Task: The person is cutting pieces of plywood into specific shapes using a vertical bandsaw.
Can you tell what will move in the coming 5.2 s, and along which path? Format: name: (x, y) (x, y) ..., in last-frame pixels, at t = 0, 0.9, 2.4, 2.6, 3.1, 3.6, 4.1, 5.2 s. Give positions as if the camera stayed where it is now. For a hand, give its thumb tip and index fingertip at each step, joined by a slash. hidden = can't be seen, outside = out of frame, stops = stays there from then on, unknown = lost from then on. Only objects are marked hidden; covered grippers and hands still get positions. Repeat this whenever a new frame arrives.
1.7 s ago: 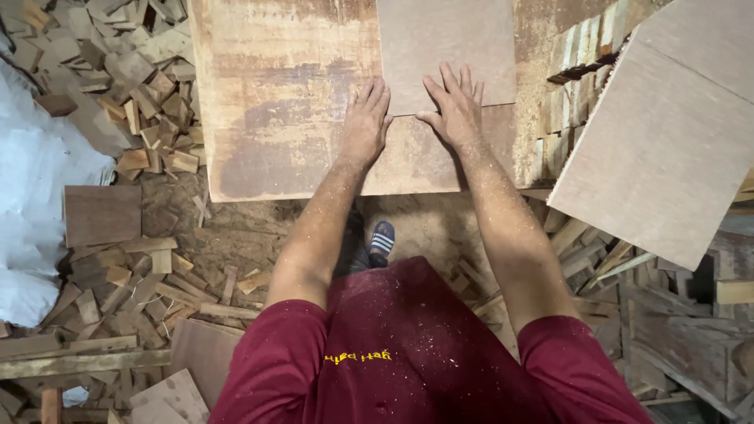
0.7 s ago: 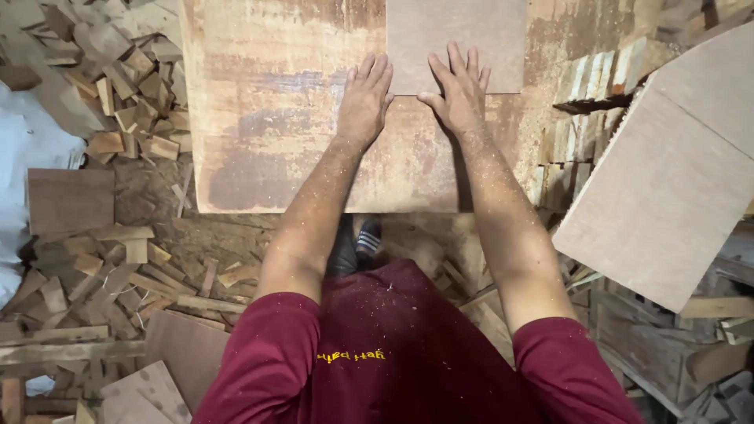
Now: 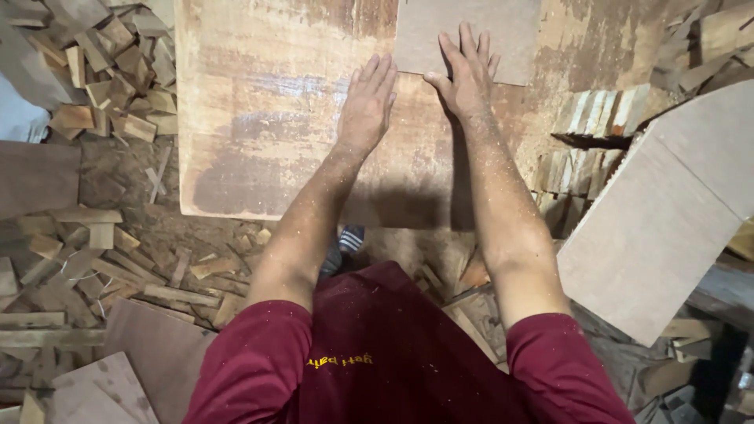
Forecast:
square plywood panel: (467, 31) outside (411, 203) (398, 212) outside hidden hidden hidden
pale plywood sheet: (662, 206) (662, 206) (662, 206) (662, 206) (662, 206) (662, 206) (737, 176) (395, 191)
left hand: (394, 94)/(393, 63) (391, 93)/(392, 67) (362, 243)/(371, 237) (346, 246)/(354, 239) outside (389, 230)/(395, 209) (599, 197)/(597, 185) (433, 231)/(430, 236)
right hand: (425, 80)/(444, 34) (431, 35)/outside (450, 258)/(466, 238) (461, 267)/(471, 244) (512, 240)/(517, 224) (599, 275)/(596, 269) (697, 276)/(699, 269) (438, 238)/(454, 212)

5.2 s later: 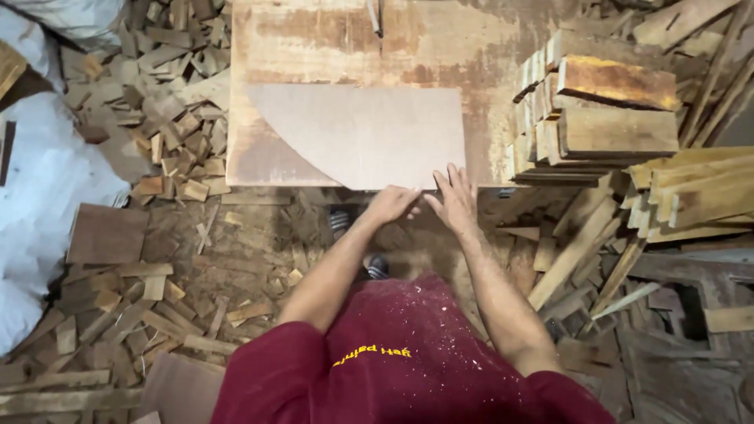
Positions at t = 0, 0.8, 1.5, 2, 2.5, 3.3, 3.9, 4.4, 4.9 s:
pale plywood sheet: (375, 132) (386, 84) (386, 65) (384, 62) (386, 57) (394, 36) (389, 19) (392, 21) (392, 11)
left hand: (418, 189)/(419, 202) (363, 136)/(350, 101) (365, 121)/(350, 86) (366, 116)/(351, 83) (366, 112)/(351, 79) (366, 83)/(352, 50) (364, 60)/(350, 27) unknown
right hand: (425, 201)/(434, 173) (404, 146)/(413, 114) (402, 131)/(413, 101) (404, 127)/(412, 97) (403, 121)/(413, 91) (404, 94)/(414, 64) (405, 79)/(412, 47) (406, 71)/(414, 39) (405, 63)/(412, 33)

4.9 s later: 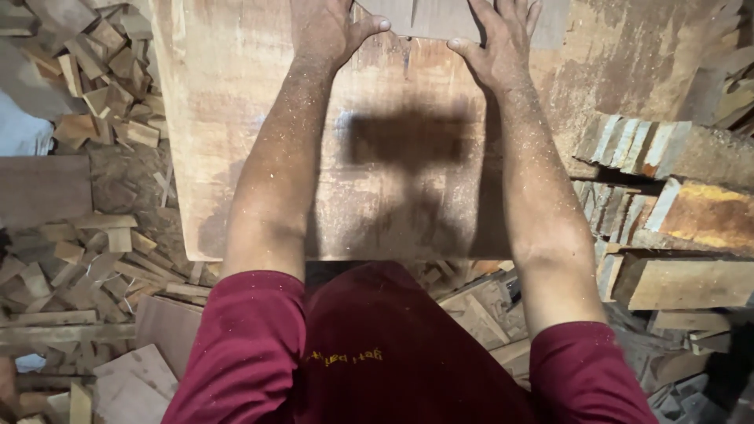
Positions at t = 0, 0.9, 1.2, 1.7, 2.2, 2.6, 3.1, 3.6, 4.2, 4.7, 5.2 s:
pale plywood sheet: (454, 18) (510, 116) (458, 282) (455, 308) (327, 402) outside stops
curved triangular plywood offcut: hidden (331, 81) (276, 271) (285, 303) (285, 303) (285, 303) (329, 294) (408, 241) (451, 160) (427, 119) (399, 125)
right hand: (448, 46)/outside (446, 151)/(465, 104) (417, 257)/(433, 222) (488, 259)/(496, 240) (489, 269)/(472, 253) (475, 230)/(468, 215) (401, 236)/(416, 208) (425, 194)/(444, 163) (469, 140)/(492, 88) (456, 109)/(476, 51) (452, 73)/(480, 4)

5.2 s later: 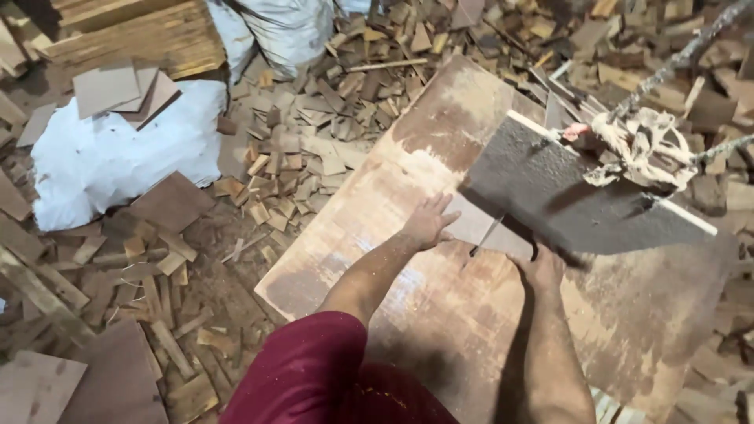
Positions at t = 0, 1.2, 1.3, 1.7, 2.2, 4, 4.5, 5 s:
curved triangular plywood offcut: (489, 230) (375, 403) (367, 412) outside hidden hidden hidden hidden
large reddish quarter-circle plywood sheet: (115, 379) (115, 379) (115, 379) (115, 379) (115, 379) outside outside (75, 379)
left hand: (450, 241)/(458, 212) (376, 386)/(359, 353) (370, 388)/(355, 360) outside/(323, 407) outside outside unknown
right hand: (506, 256)/(534, 233) (430, 355)/(434, 333) (420, 362)/(426, 340) (363, 391)/(370, 387) (338, 231)/(354, 231) unknown

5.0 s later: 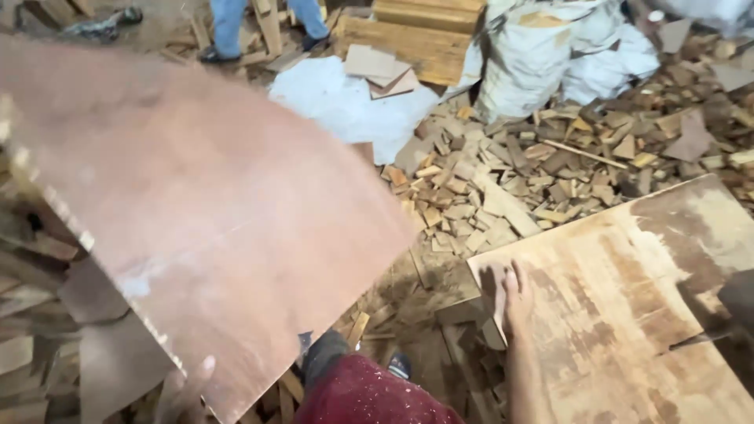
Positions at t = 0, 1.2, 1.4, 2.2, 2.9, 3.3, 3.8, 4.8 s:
large reddish quarter-circle plywood sheet: (206, 218) outside outside (514, 395) (518, 376) (529, 370) (531, 368) (540, 365)
left hand: (211, 387)/(212, 377) (485, 361)/(497, 345) (448, 394)/(473, 358) (357, 300)/(361, 300) (350, 293)/(353, 286) (360, 286)/(365, 274) (366, 282)/(372, 270) (376, 282)/(382, 271)
right hand: (513, 273)/(513, 260) outside outside outside outside/(461, 403) outside/(470, 392) (439, 417)/(471, 388) (447, 415)/(480, 384)

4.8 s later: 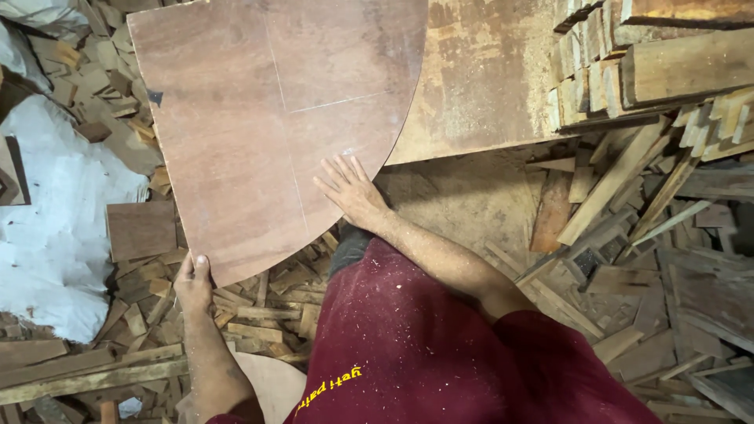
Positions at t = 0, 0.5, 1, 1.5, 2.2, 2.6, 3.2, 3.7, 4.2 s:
large reddish quarter-circle plywood sheet: (273, 120) (272, 111) (269, 100) (268, 82) (260, 75) (258, 71) (256, 62) (246, 43) (235, 26)
left hand: (203, 257)/(197, 244) (203, 246)/(198, 236) (201, 236)/(194, 225) (197, 218)/(192, 208) (192, 210)/(186, 201) (189, 204)/(183, 195) (183, 196)/(179, 187) (176, 168)/(171, 160) (167, 140)/(163, 131)
right hand: (346, 212)/(315, 175) (345, 205)/(315, 164) (341, 196)/(313, 152) (334, 194)/(314, 135) (329, 184)/(308, 125) (325, 181)/(306, 120) (322, 173)/(303, 112) (316, 146)/(297, 84) (311, 117)/(288, 51)

